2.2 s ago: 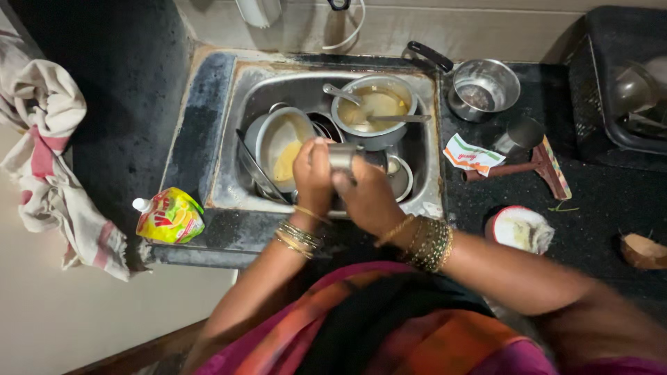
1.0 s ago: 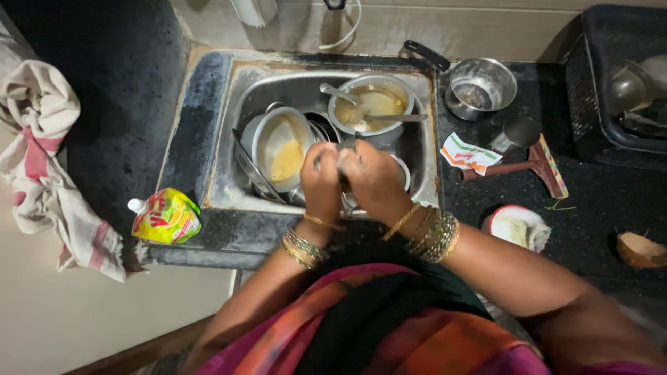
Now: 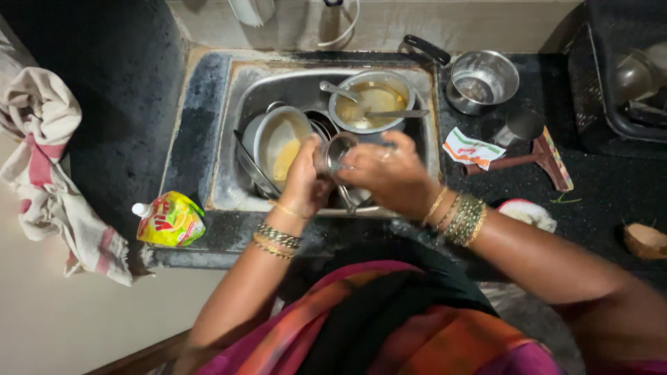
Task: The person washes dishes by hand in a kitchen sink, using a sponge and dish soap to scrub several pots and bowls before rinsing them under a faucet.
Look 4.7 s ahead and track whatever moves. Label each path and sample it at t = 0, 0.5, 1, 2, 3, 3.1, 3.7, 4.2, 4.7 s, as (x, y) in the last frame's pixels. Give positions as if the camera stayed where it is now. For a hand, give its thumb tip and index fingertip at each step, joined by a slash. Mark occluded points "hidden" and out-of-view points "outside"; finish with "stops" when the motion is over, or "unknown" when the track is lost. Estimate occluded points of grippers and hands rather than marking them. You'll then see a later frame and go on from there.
steel tumbler: (336, 156) (334, 164) (334, 171) (376, 225) (388, 197) (390, 193) (386, 189) (392, 194) (406, 194)
steel wool scrubber: hidden hidden hidden (414, 196) (468, 231) stops
soapy pale yellow sponge: (536, 217) (536, 217) (536, 217) (536, 217) (545, 218) (547, 216) (530, 215) (532, 213) (522, 185)
left hand: (314, 136)/(326, 154) (319, 143)/(331, 169) (327, 141)/(344, 151) (369, 193)/(370, 211) (371, 175)/(385, 189) (372, 172)/(387, 185) (367, 167)/(384, 182) (380, 180)/(390, 191) (390, 165)/(402, 177)
right hand: (358, 175)/(345, 169) (361, 179)/(346, 176) (357, 194)/(338, 186) (410, 203)/(414, 189) (555, 233)/(560, 221) (556, 230)/(553, 216) (527, 227)/(528, 212) (526, 235)/(525, 216) (528, 192)/(517, 178)

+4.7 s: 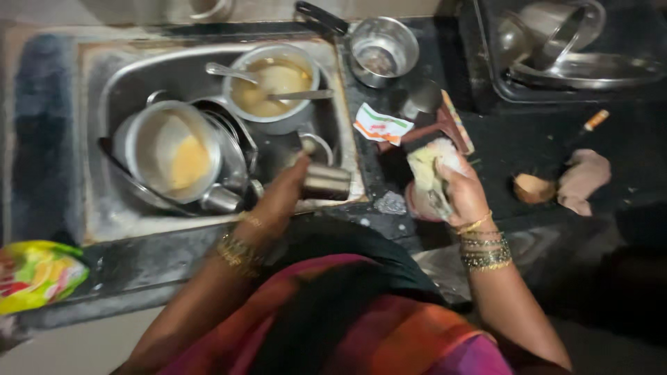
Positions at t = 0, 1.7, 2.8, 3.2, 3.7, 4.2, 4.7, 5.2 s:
steel tumbler: (325, 182) (285, 180) (441, 138) (440, 137) (438, 136) (445, 146) stops
steel tumbler: (222, 199) (222, 199) hidden hidden (237, 172) (289, 170) (303, 166) (321, 161)
soapy pale yellow sponge: (432, 170) (280, 189) (433, 145) (425, 140) (411, 151) (269, 160) (318, 160) (351, 160)
left hand: (302, 155)/(317, 164) (281, 151)/(293, 158) (239, 192)/(203, 183) (254, 192)/(215, 179) (254, 176)/(237, 164) (270, 155)/(286, 157) (260, 128)/(297, 138) (321, 187)/(331, 176)
right hand: (438, 162)/(427, 148) (296, 200)/(294, 196) (432, 154)/(447, 140) (423, 150)/(430, 140) (415, 168)/(413, 148) (302, 170)/(292, 152) (272, 189)/(271, 164) (362, 166)/(351, 152)

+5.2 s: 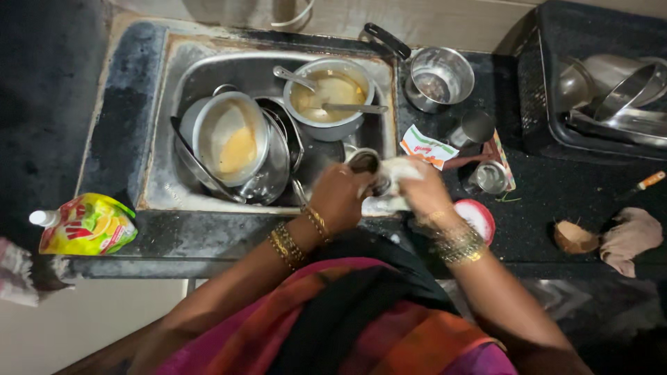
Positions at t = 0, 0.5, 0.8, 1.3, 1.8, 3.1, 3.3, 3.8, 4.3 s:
steel tumbler: (367, 170) (371, 173) (362, 178) (349, 178) (336, 162) (327, 161) (330, 163) (332, 160) (331, 173)
steel wool scrubber: hidden (418, 222) (415, 196) hidden hidden hidden hidden hidden hidden
soapy pale yellow sponge: (399, 173) (484, 223) stops
left hand: (362, 194)/(374, 186) (358, 194)/(361, 189) (351, 193)/(355, 189) (352, 181)/(345, 164) (316, 145)/(329, 154) (310, 147)/(327, 159) (319, 153)/(320, 156) (308, 141)/(323, 160) (313, 144)/(329, 157)
right hand: (402, 182)/(393, 167) (419, 239)/(420, 220) (415, 204)/(415, 189) (359, 178)/(349, 175) (349, 163)/(340, 160) (355, 170)/(355, 169) (335, 177)/(341, 181) (355, 187)/(336, 178) (321, 206)/(320, 173)

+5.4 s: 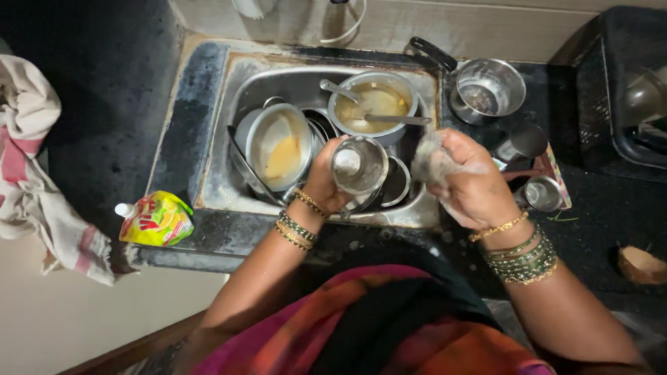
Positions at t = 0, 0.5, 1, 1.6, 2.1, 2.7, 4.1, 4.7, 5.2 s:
steel tumbler: (359, 166) (374, 170) (371, 167) (389, 185) (423, 204) (512, 197) hidden hidden (503, 186)
aluminium pot with yellow residue: (277, 145) (277, 145) (277, 145) (277, 145) (277, 145) (272, 139) (319, 107) (309, 97) (311, 77)
left hand: (347, 139)/(369, 145) (347, 139)/(364, 145) (357, 146)/(372, 161) (377, 162)/(391, 174) (368, 181)/(374, 191) (256, 139)/(244, 123) (282, 124)/(277, 116) (286, 122)/(284, 116) (301, 96)/(296, 91)
right hand: (428, 163)/(421, 149) (365, 203)/(366, 173) (380, 185)/(372, 175) (375, 216)/(369, 193) (406, 216)/(410, 209) (511, 188)/(525, 196) (492, 145)/(504, 131) outside (330, 79)/(320, 79)

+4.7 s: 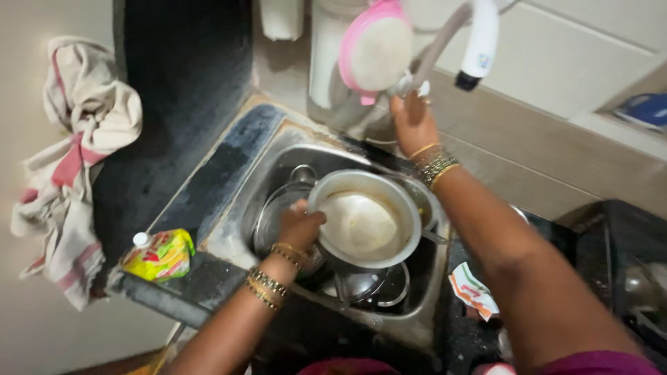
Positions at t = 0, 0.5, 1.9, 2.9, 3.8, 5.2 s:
steel wool scrubber: hidden hidden outside (477, 286) hidden hidden
aluminium pot with yellow residue: (364, 219) (372, 206) (417, 217) (395, 222) (392, 218) (407, 216)
black tap knob: (409, 96) (397, 112) stops
left hand: (323, 217)/(321, 210) (345, 200)/(341, 194) (337, 203)/(338, 199) (352, 204)/(349, 206) (346, 197)/(344, 197) (362, 203)/(355, 204)
right hand: (397, 110)/(395, 100) (371, 190)/(362, 187) (389, 268)/(376, 246) (468, 293)/(469, 276) (352, 267)/(345, 252) (344, 240)/(349, 228)

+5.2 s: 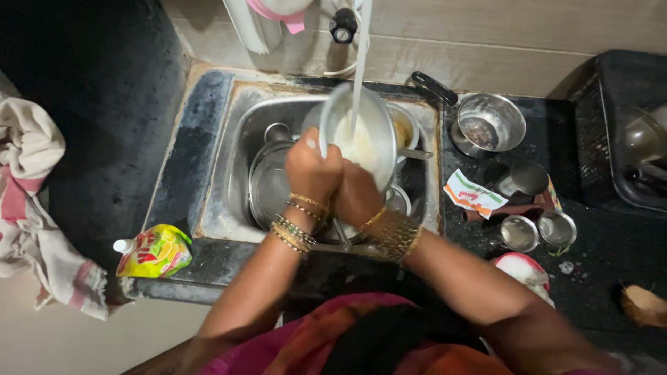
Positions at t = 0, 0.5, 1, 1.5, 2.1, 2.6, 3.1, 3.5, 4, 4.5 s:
aluminium pot with yellow residue: (356, 141) (363, 159) (371, 166) (353, 161) (355, 170) (350, 148) (360, 139) (368, 128) (322, 161) (254, 176)
left hand: (330, 144)/(323, 146) (325, 152)/(323, 152) (329, 168)/(331, 159) (318, 163)/(315, 163) (323, 167)/(321, 165) (314, 145)/(307, 149) (396, 179)/(393, 135) (319, 94)/(345, 101) (285, 140)/(290, 157) (215, 174)/(223, 185)
right hand: (327, 186)/(329, 174) (351, 195)/(361, 180) (331, 165)/(334, 144) (334, 212)/(343, 208) (350, 216)/(348, 206) (325, 205)/(321, 185) (405, 118)/(392, 136) (431, 99)/(405, 102) (355, 45)/(376, 24) (341, 20)/(360, 34)

